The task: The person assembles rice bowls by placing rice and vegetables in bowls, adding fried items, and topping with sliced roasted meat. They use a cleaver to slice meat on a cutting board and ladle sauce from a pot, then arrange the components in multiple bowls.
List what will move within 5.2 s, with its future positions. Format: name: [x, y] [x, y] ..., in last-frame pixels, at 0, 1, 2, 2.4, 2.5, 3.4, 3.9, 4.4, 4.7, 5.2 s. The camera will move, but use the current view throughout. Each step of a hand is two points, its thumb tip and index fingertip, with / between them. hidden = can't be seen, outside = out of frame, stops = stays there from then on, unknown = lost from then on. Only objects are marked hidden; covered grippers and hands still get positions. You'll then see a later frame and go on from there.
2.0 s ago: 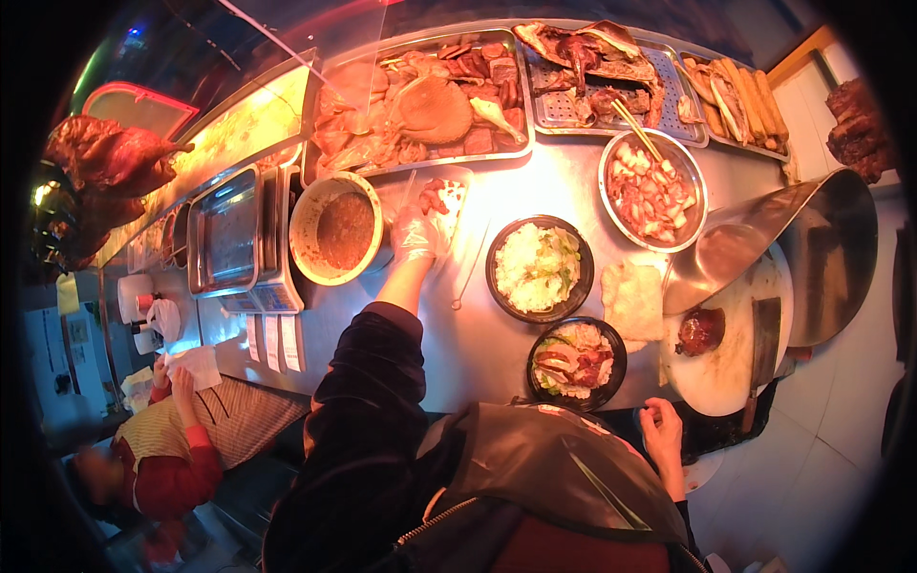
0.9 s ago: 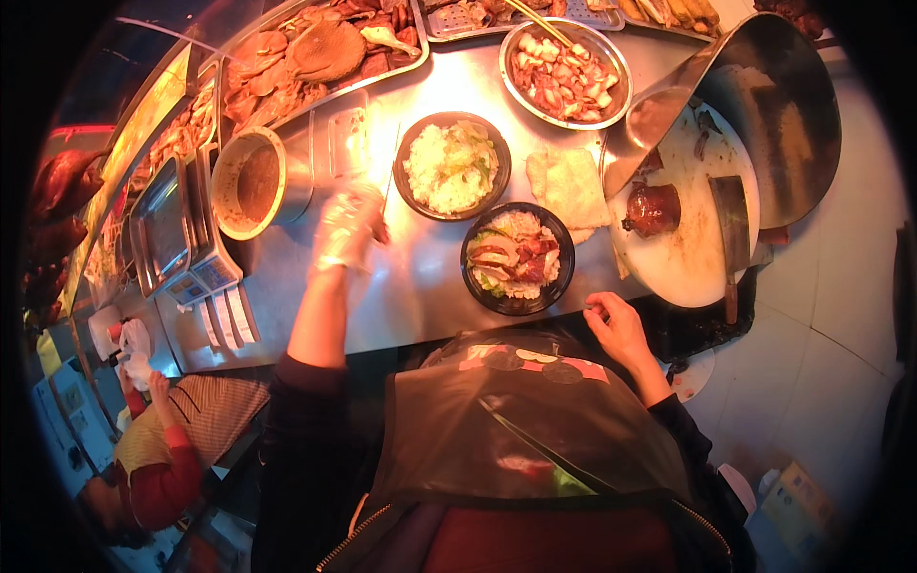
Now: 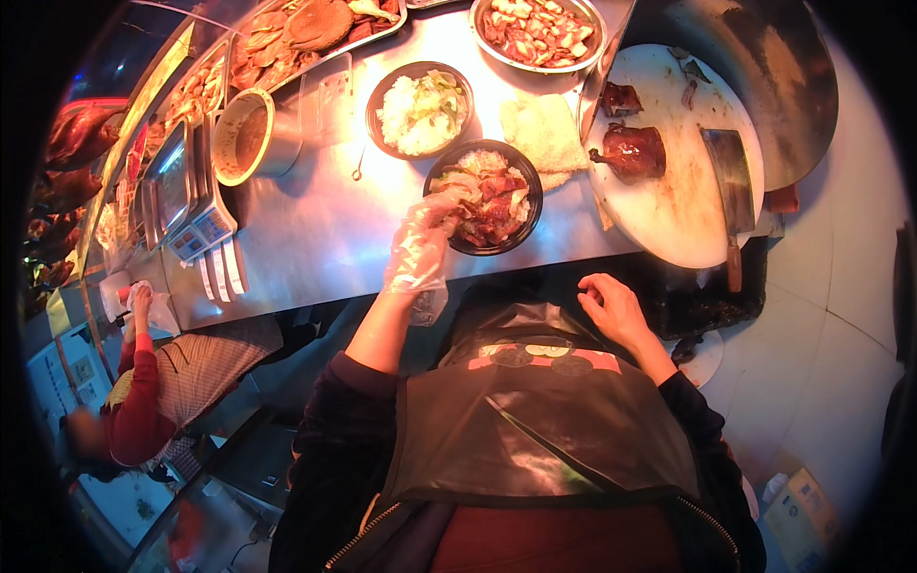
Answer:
black bowl of rice with roast meat: [483, 198] [483, 198] [506, 215] [675, 358] [692, 403] [708, 535] hidden hidden hidden hidden
white microwave door: hidden hidden hidden [752, 478] [752, 478] [752, 478] [747, 494] [697, 539] hidden hidden
left hand: [452, 221]/[450, 202] [463, 222]/[478, 219] [338, 197]/[345, 181] [593, 141]/[602, 136] [664, 169]/[668, 163] [778, 403]/[772, 393] [770, 448]/[769, 436] [738, 429]/[729, 431] [712, 373]/[707, 378] [445, 250]/[455, 250]
right hand: [583, 298]/[584, 286] [561, 289]/[562, 282] [528, 264]/[518, 239] [649, 409]/[660, 385] [658, 445]/[669, 424] [701, 534]/[701, 527] [749, 532]/[752, 528] [716, 546]/[719, 542] [715, 498]/[720, 489] [676, 390]/[681, 373]

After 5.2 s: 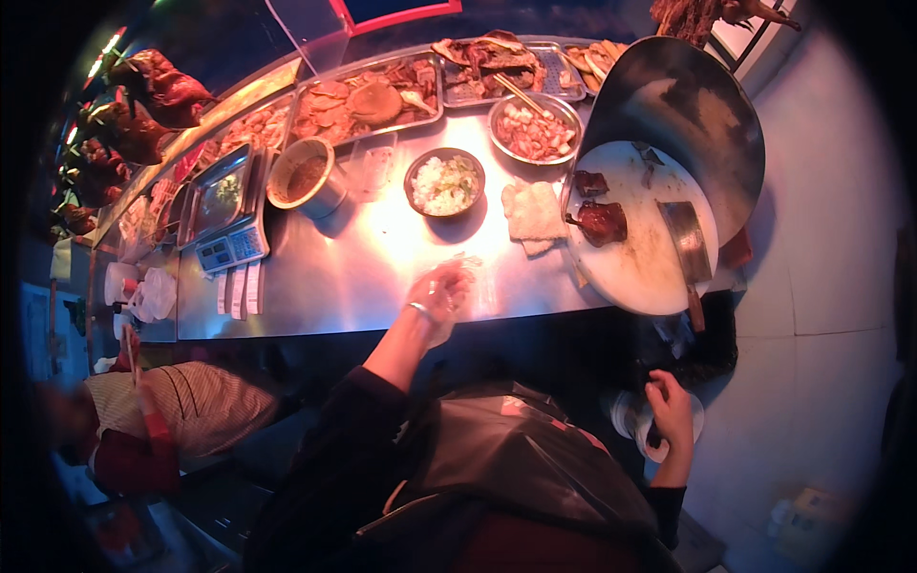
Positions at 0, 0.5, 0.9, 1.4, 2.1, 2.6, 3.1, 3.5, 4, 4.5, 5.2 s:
left hand: [455, 264]/[461, 267] [509, 246]/[515, 252] [574, 232]/[575, 237] [431, 420]/[440, 412] outside outside outside outside outside outside outside
right hand: [649, 386]/[651, 374] [680, 324]/[680, 316] [700, 303]/[701, 294] [602, 359]/[598, 351] [415, 569]/[409, 567] outside outside outside outside outside outside

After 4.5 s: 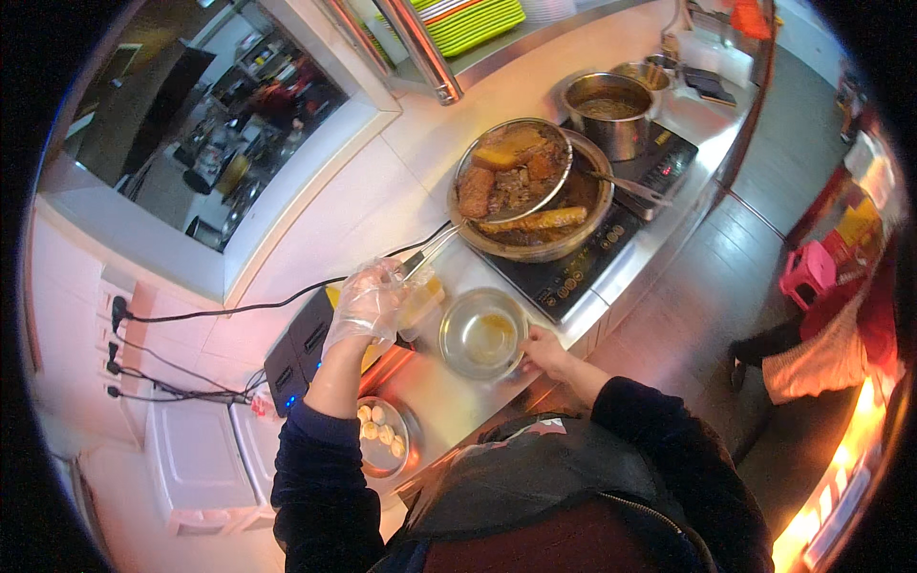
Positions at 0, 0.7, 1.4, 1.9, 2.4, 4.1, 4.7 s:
long-handled wire strainer: [512, 170] [597, 355] outside outside outside hidden hidden
small steel bowl: [484, 334] [594, 363] outside outside outside hidden hidden
long braised meat piece: [476, 192] [563, 363] outside outside outside hidden hidden
flat braised meat slab: [509, 150] [613, 345] outside outside outside hidden hidden
left hand: [409, 287]/[395, 270] [474, 425]/[468, 407] outside outside outside unknown
right hand: [517, 342]/[518, 341] [616, 405]/[613, 396] outside outside outside outside outside

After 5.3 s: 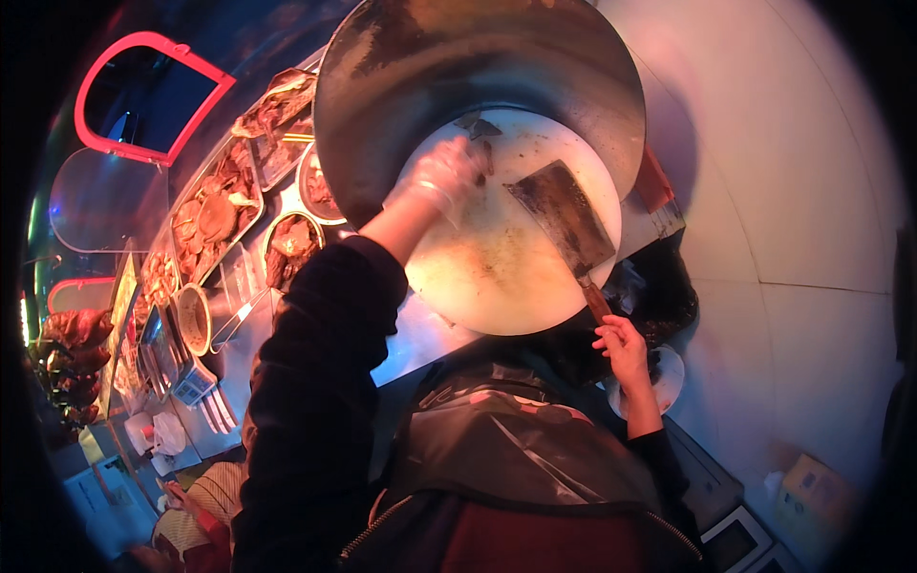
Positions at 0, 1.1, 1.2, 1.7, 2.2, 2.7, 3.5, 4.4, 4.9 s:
cleaver: [562, 218] [567, 263] [566, 263] [567, 264] [568, 261] [570, 262] [566, 262] [479, 285] [474, 286]
glazed roast duck leg: [470, 162] [442, 180] stops
long braised meat piece: [275, 266] hidden hidden [256, 265] [277, 257] stops
left hand: [469, 194]/[479, 173] [276, 269]/[258, 246] [273, 268]/[259, 241] [241, 292]/[235, 271] [291, 267]/[290, 258] [314, 259]/[309, 262] [436, 298]/[439, 280] [447, 302]/[448, 290] [446, 302]/[448, 292]
right hand: [604, 329]/[602, 318] [527, 338]/[537, 340] [528, 337]/[538, 340] [524, 346]/[538, 332] [528, 342]/[540, 330] [529, 343]/[539, 331] [546, 352]/[556, 341] [524, 360]/[527, 349] [515, 365]/[519, 352]

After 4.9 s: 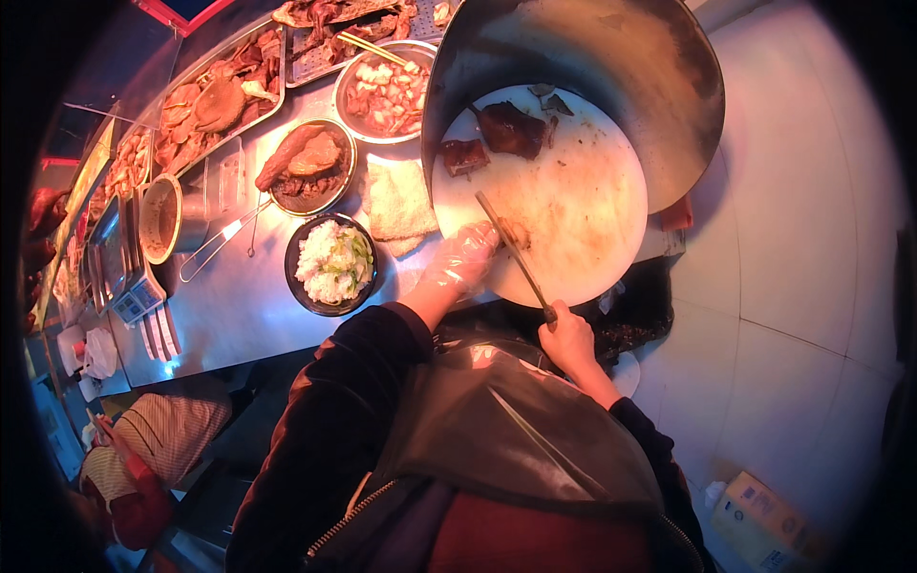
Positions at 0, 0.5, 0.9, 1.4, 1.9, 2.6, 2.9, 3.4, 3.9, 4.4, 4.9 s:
cleaver: [509, 242] [510, 241] [509, 240] [538, 269] [585, 275] [431, 275] [528, 236] [598, 252] stops
flat braised meat slab: [315, 155] [315, 155] [315, 155] [315, 155] [315, 155] [315, 155] [315, 155] [315, 155] [323, 151] [287, 143] [293, 160]
small braised sausage piece: [506, 233] [510, 235] [514, 229] [545, 230] [545, 230] [382, 273] [332, 274] [340, 268] [342, 258] stops
left hand: [490, 249]/[494, 240] [485, 249]/[487, 243] [485, 244]/[488, 237] [470, 205]/[478, 192] [479, 201]/[480, 183] [372, 253]/[356, 232] [304, 280]/[302, 261] [329, 271]/[329, 251] [304, 168]/[308, 144] [275, 157]/[276, 145] [323, 167]/[335, 131]
right hand: [550, 330]/[554, 318] [548, 331]/[552, 320] [548, 327]/[551, 316] [602, 340]/[608, 331] [590, 358]/[597, 352] [490, 359]/[493, 345] [541, 335]/[549, 325] [581, 332]/[589, 331] stops

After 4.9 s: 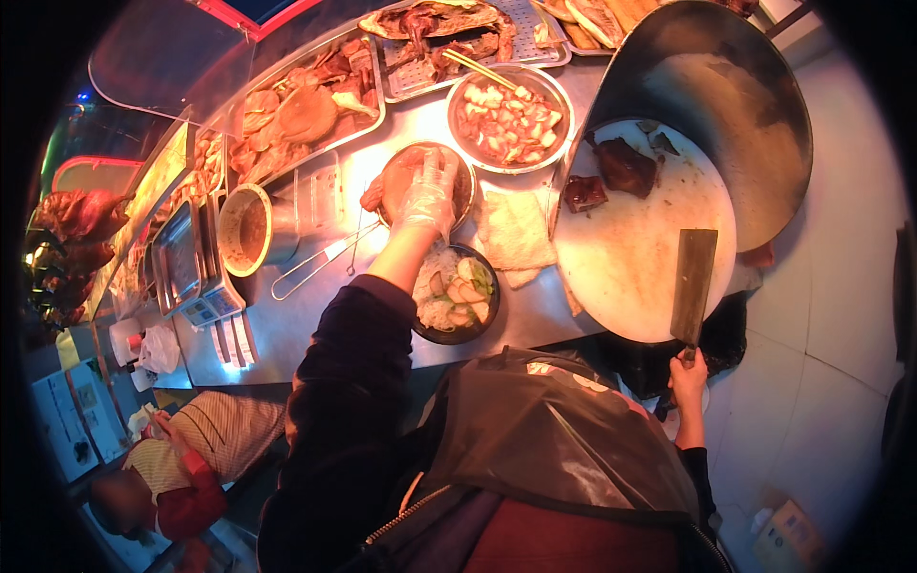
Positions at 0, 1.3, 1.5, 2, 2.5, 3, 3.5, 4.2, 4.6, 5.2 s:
cleaver: [693, 285] [691, 271] [689, 273] [691, 271] [690, 269] [682, 271] [682, 269] [668, 272] [692, 255] [658, 260]
handful of braised meat scraps: hidden hidden [455, 188] [510, 200] [671, 256] [657, 261] [639, 257] [647, 259] [636, 270] [636, 270]
left hand: [442, 194]/[454, 157] [462, 176]/[461, 163] [453, 181]/[453, 169] [502, 205]/[516, 186] [645, 258]/[652, 223] [635, 275]/[633, 264] [609, 256]/[606, 243] [622, 271]/[613, 249] [591, 268]/[587, 250] [603, 292]/[597, 278]
right hand: [674, 358]/[679, 357] [675, 345]/[681, 344] [676, 346]/[682, 344] [677, 348]/[682, 346] [676, 346]/[682, 344] [681, 352]/[691, 347] [678, 346]/[686, 340] [661, 351]/[670, 345] [681, 348]/[689, 344] [674, 343]/[675, 333]

